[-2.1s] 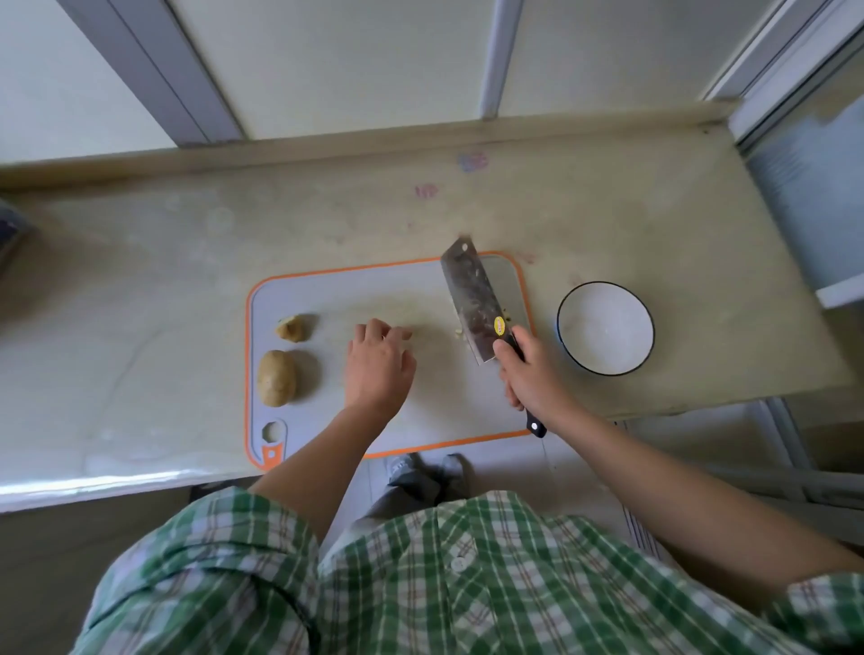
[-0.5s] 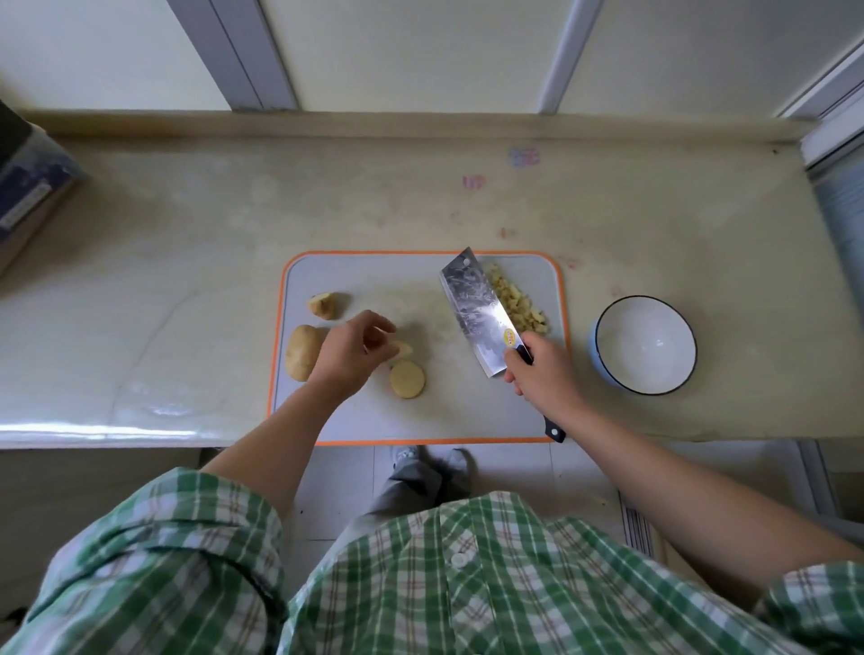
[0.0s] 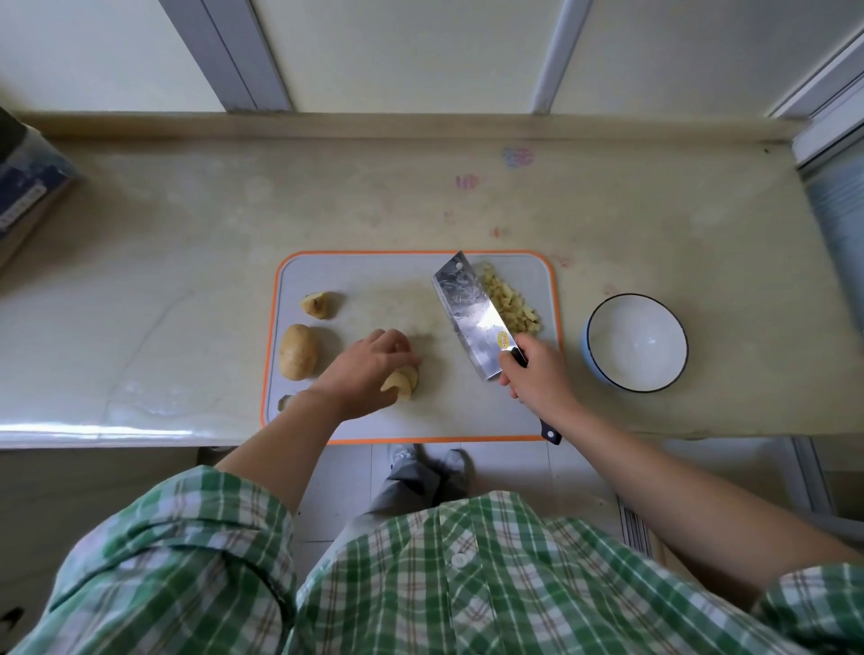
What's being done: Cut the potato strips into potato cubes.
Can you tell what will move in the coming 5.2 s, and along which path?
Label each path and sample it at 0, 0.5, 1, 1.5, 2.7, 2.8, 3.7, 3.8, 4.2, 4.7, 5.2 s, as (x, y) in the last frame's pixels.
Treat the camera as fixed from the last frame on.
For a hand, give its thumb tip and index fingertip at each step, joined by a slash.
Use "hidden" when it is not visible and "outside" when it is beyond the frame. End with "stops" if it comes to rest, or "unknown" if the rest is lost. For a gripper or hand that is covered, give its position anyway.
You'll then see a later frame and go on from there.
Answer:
steel cleaver with black handle: (482, 328) (482, 310) (464, 326) (456, 331) (446, 323) (444, 325) (440, 327) (437, 330) (432, 331) (433, 328) (424, 331)
round potato slice: (405, 375) (408, 352) (428, 355) stops
round potato slice: (397, 386) (408, 357) (428, 357) stops
left hand: (394, 388)/(417, 356) (407, 356)/(400, 344) (421, 359)/(405, 354) (433, 374)/(419, 346) (442, 356)/(419, 341) (442, 356)/(419, 341) (427, 351)/(417, 347) (424, 349)/(417, 348) stops
right hand: (507, 354)/(514, 367) (507, 338)/(514, 352) (488, 350)/(502, 362) (480, 364)/(488, 365) (470, 350)/(475, 349) (468, 351)/(474, 351) (464, 354)/(469, 353) (461, 358)/(465, 356) (457, 357)/(457, 340) (458, 355)/(460, 354) (449, 359)/(447, 343)

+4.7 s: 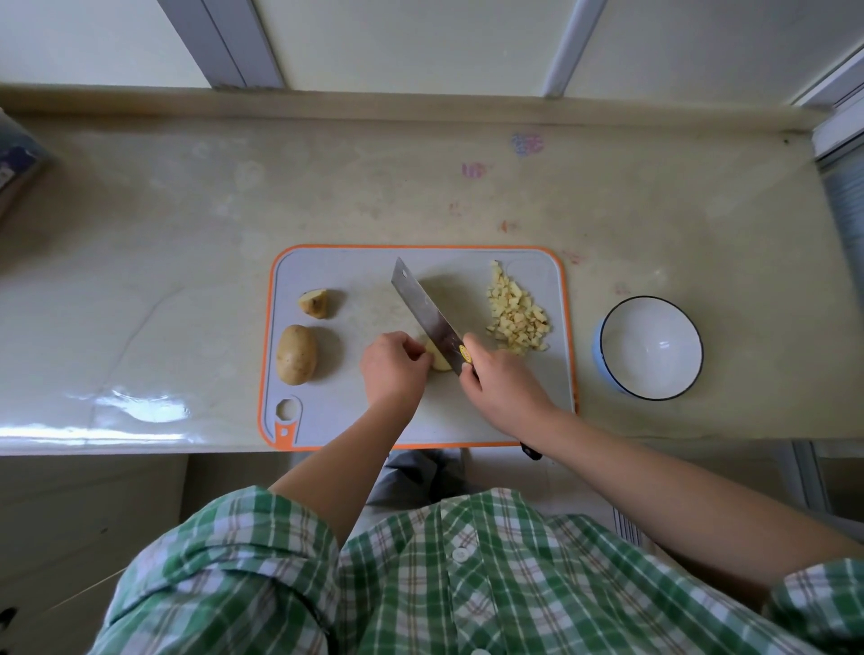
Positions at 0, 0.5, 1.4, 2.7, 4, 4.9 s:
steel cleaver with black handle: (440, 332) (430, 334) (430, 339) (459, 330) (429, 334) (420, 335)
round potato slice: (436, 354) (438, 355) (441, 355) (426, 348) (418, 354) (416, 355)
round potato slice: (436, 357) (438, 358) (441, 358) (425, 351) (418, 357) (416, 358)
left hand: (423, 353)/(422, 353) (422, 355)/(426, 355) (420, 359)/(428, 361) (431, 368)/(420, 339) (421, 367)/(415, 344) (411, 368)/(411, 350)
right hand: (466, 360)/(468, 361) (457, 364)/(454, 347) (455, 371)/(454, 357) (483, 356)/(490, 357) (452, 365)/(452, 357) (440, 368)/(439, 347)

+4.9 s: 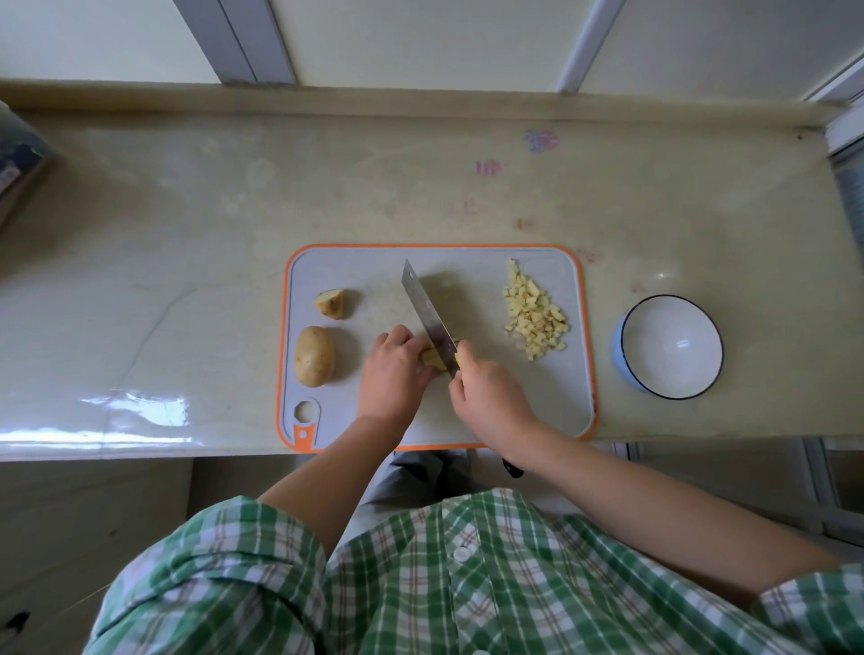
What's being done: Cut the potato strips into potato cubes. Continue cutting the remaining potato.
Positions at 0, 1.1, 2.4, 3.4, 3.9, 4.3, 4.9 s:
steel cleaver with black handle: (439, 335) (430, 332) (491, 323) (477, 317) (454, 294) (452, 314) (455, 313)
small potato end chunk: (331, 304) (331, 304) (331, 304) (331, 304) (331, 304) (336, 300) (435, 321)
left hand: (430, 369)/(429, 350) (426, 365)/(428, 350) (483, 319)/(496, 324) (458, 313)/(477, 312) (416, 271)/(421, 289) (342, 295)/(314, 286) (447, 331)/(432, 309)
right hand: (461, 369)/(458, 348) (452, 368)/(452, 347) (544, 335)/(539, 325) (539, 339)/(513, 308) (479, 339)/(461, 300) (484, 343)/(493, 350) (482, 356)/(488, 348)

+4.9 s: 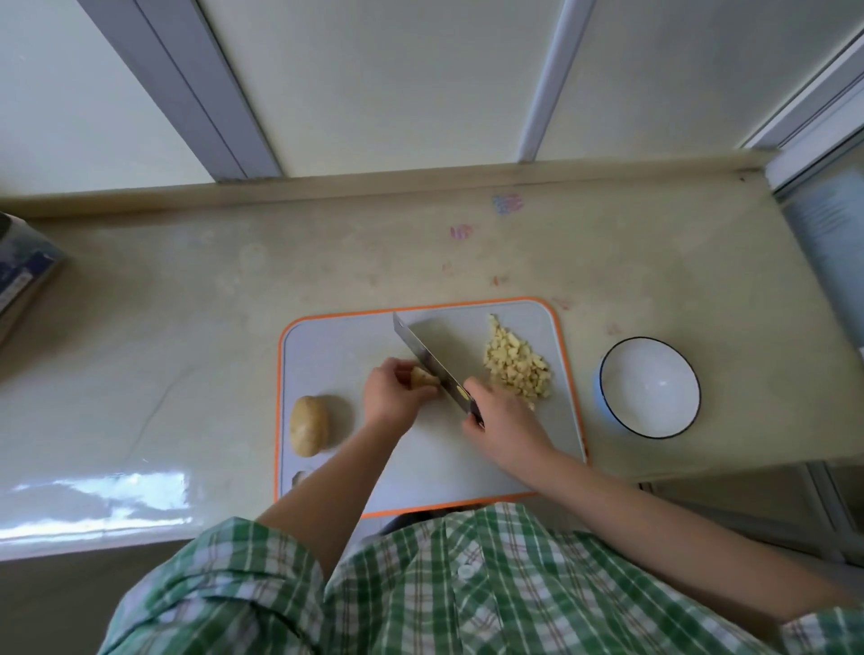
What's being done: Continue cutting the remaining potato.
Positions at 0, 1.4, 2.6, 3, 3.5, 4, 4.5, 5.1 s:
left hand: (434, 388)/(419, 369) (434, 387)/(424, 388) stops
right hand: (469, 412)/(473, 404) (477, 402)/(483, 401) (466, 383)/(471, 388) (471, 400)/(478, 404) (458, 402)/(457, 403) (456, 396)/(460, 398) (461, 400)/(465, 401) (452, 399)/(452, 399)

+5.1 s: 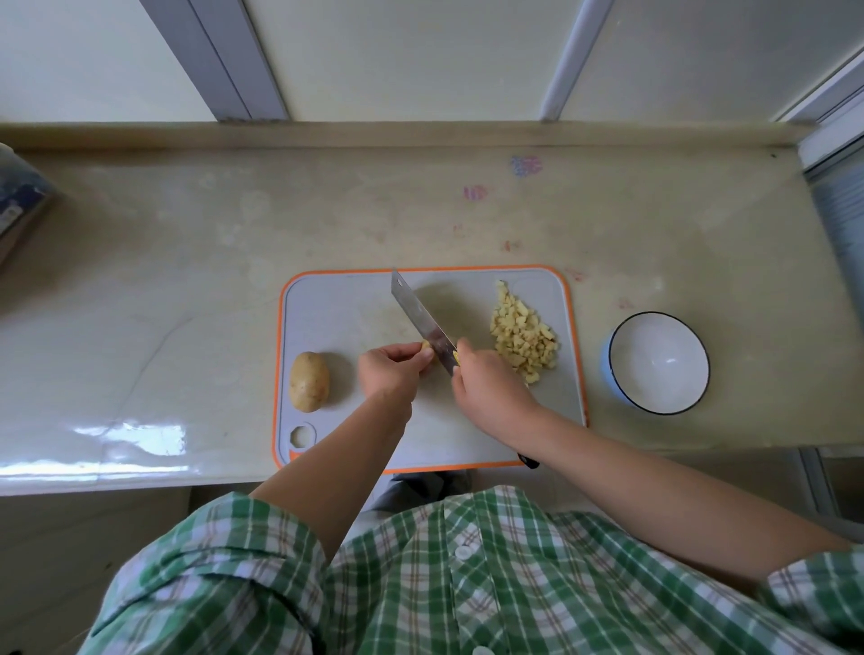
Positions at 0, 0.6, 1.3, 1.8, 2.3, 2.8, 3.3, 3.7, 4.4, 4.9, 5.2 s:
steel cleaver with black handle: (435, 336) (432, 332) (420, 334) (429, 326) (425, 331) (409, 334) (392, 328) (403, 319) (406, 335) (400, 330) (394, 330)
small potato end chunk: (427, 351) (425, 347) (423, 350) (425, 353) (415, 350) (399, 348) stops
left hand: (432, 352)/(427, 349) (428, 350)/(423, 348) (427, 355)/(422, 353) (424, 357)/(418, 354) (413, 352)/(409, 350) (398, 351)/(393, 348) stops
right hand: (457, 363)/(457, 364) (454, 356)/(465, 362) (452, 361)/(451, 340) (453, 350)/(455, 338) (450, 357)/(450, 343) (434, 359)/(434, 345) (413, 352)/(411, 345) (423, 343)/(428, 339) (428, 358)/(431, 344) (419, 354)/(425, 354) (410, 356)/(416, 355)

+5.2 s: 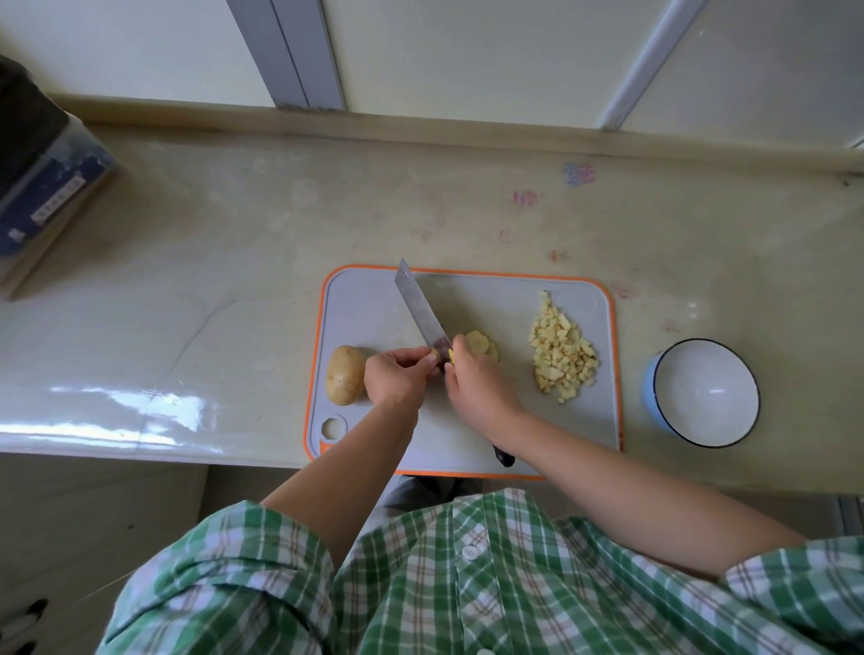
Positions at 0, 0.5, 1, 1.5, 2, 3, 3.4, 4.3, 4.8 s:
steel cleaver with black handle: (433, 332) (444, 333) (441, 341) (424, 337) (423, 337) (442, 340) (435, 354) (419, 354) (521, 308)
small potato end chunk: (433, 357) (432, 357) (429, 358) (424, 360) (424, 361) (425, 372) (426, 376) (423, 378) (449, 353)
left hand: (433, 358)/(430, 354) (431, 358)/(427, 356) (429, 359)/(428, 357) (423, 362)/(422, 358) (423, 360)/(422, 358) (421, 360)/(418, 367) (424, 371)/(429, 382) (417, 373)/(423, 379) (445, 367)/(447, 342)
right hand: (447, 360)/(454, 359) (463, 360)/(470, 359) (461, 367)/(466, 366) (442, 363)/(448, 361) (444, 364)/(447, 360) (462, 367)/(470, 364) (456, 379)/(463, 376) (447, 384)/(448, 376) (526, 337)/(532, 347)

